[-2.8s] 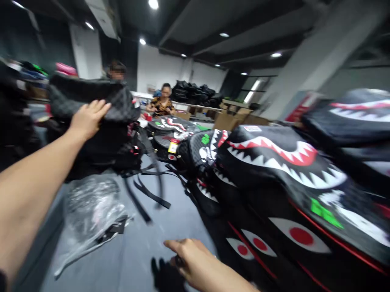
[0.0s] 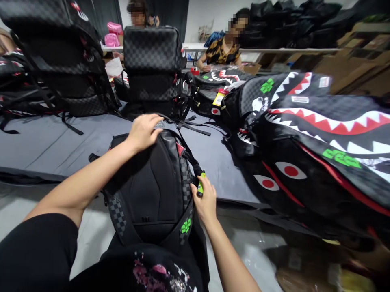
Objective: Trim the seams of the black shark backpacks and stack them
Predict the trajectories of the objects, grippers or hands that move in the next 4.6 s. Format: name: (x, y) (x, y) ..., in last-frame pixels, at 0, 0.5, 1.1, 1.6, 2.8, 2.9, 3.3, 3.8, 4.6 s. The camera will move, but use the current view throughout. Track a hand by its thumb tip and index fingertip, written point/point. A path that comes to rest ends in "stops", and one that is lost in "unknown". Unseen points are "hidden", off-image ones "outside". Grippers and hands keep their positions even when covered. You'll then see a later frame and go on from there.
green pen-shaped thread trimmer: (201, 184) (194, 162) (188, 173) (199, 179) (194, 179) (195, 180) (193, 179) (194, 175) (194, 174)
black checkered shark backpack: (152, 187) (149, 177) (149, 176) (151, 174) (149, 169) stops
left hand: (165, 137)/(168, 126) (178, 170)/(182, 162) (180, 173)/(176, 167) (172, 158)/(165, 147) (172, 175)/(171, 171) stops
right hand: (193, 184)/(197, 177) (188, 167)/(193, 155) (181, 174)/(188, 164) (191, 178)/(196, 171) (181, 173)/(183, 174) stops

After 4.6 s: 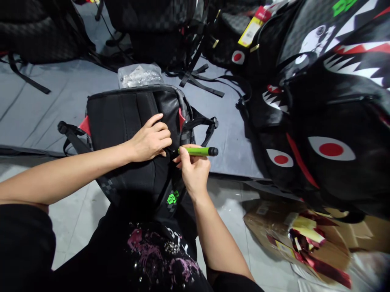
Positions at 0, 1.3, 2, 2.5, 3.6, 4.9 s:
green pen-shaped thread trimmer: (197, 152) hidden (172, 180) (173, 183) (178, 156) (177, 160)
black checkered shark backpack: (139, 144) (140, 199) (166, 203) (169, 188) (164, 183) (163, 179)
left hand: (170, 152)/(164, 146) (172, 203)/(155, 185) (155, 140)/(170, 102) (161, 144)/(173, 110) (160, 144)/(173, 110) (162, 141)/(177, 106)

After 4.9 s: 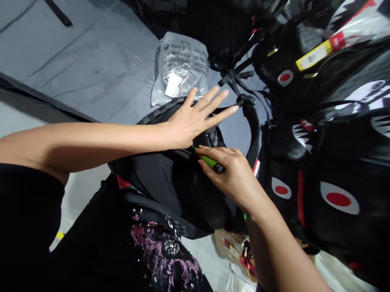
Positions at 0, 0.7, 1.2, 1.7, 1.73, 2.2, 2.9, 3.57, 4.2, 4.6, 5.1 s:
green pen-shaped thread trimmer: (210, 162) (207, 158) (208, 157) (205, 156) (205, 156) (203, 157) (206, 157) (206, 157) (206, 159) (193, 154) (188, 151)
black checkered shark backpack: (183, 174) (182, 173) (180, 172) (178, 172) (178, 172) (177, 171) (180, 172) (181, 173) (185, 181) (187, 187) (186, 187)
left hand: (195, 136)/(235, 105) (195, 139)/(230, 104) (195, 142)/(230, 106) (198, 143)/(227, 106) (198, 143)/(227, 107) (196, 139)/(227, 106) (195, 139)/(225, 107) (191, 134)/(223, 108) (178, 136)/(225, 101) (165, 137)/(211, 100) (165, 137)/(211, 101)
right hand: (200, 158)/(193, 151) (196, 155)/(193, 149) (196, 153)/(193, 148) (195, 154)/(191, 147) (195, 154)/(191, 147) (195, 154)/(190, 147) (195, 153)/(191, 148) (197, 153)/(193, 148) (196, 154)/(193, 148) (185, 150)/(182, 143) (182, 149)/(179, 142)

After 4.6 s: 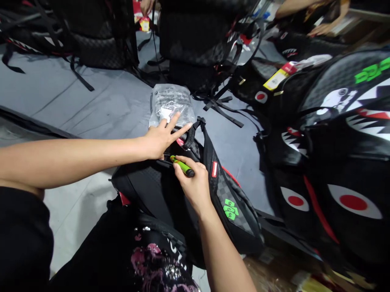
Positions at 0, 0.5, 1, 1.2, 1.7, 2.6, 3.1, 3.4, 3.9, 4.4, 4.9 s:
green pen-shaped thread trimmer: (182, 166) (178, 164) (180, 165) (182, 166) (184, 164) (178, 161) (176, 160) (182, 162) (177, 159) (175, 158) (178, 159)
black checkered shark backpack: (183, 199) (182, 200) (184, 198) (184, 198) (183, 193) (177, 193) (176, 193) (175, 191) stops
left hand: (160, 156)/(190, 124) (160, 156)/(190, 124) (157, 147)/(189, 125) (155, 146)/(183, 120) (157, 144)/(185, 119) (157, 144)/(184, 122) stops
right hand: (174, 164)/(172, 158) (172, 162)/(170, 157) (173, 162)/(171, 156) (175, 163)/(172, 158) (176, 162)/(174, 158) (170, 157)/(169, 154) (167, 156)/(167, 153) (174, 161)/(172, 156) (172, 161)/(168, 154) (170, 160)/(166, 152) (172, 159)/(170, 154)

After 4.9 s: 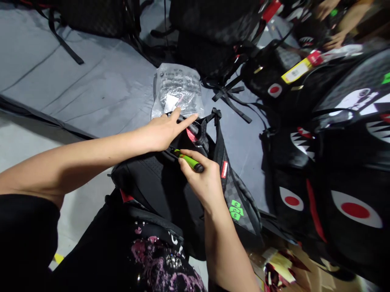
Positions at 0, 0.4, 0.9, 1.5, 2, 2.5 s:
green pen-shaped thread trimmer: (189, 161) (185, 158) (184, 159) (195, 169) hidden hidden
black checkered shark backpack: (182, 192) (182, 192) (182, 193) (180, 199) (183, 185) (181, 180)
left hand: (166, 140)/(197, 115) (167, 139)/(196, 116) (167, 138)/(196, 116) (159, 138)/(192, 118) (141, 147)/(175, 131) (146, 142)/(175, 127)
right hand: (183, 160)/(179, 153) (179, 156)/(176, 151) (179, 157)/(176, 152) (192, 162)/(185, 158) (203, 130)/(198, 123) (199, 123)/(196, 121)

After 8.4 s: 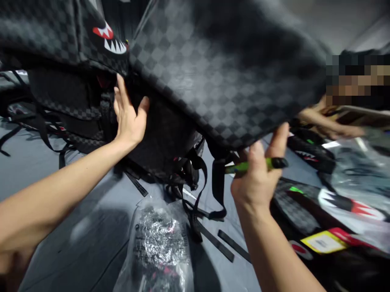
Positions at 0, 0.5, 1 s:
green pen-shaped thread trimmer: (256, 165) (201, 114) outside
black checkered shark backpack: (229, 69) (159, 39) (200, 167)
black checkered shark backpack: (168, 130) (153, 113) (167, 195)
left hand: (148, 103)/(124, 74) (149, 125)/(130, 103) outside/(156, 278)
right hand: (255, 144)/(289, 117) (184, 110)/(204, 65) outside

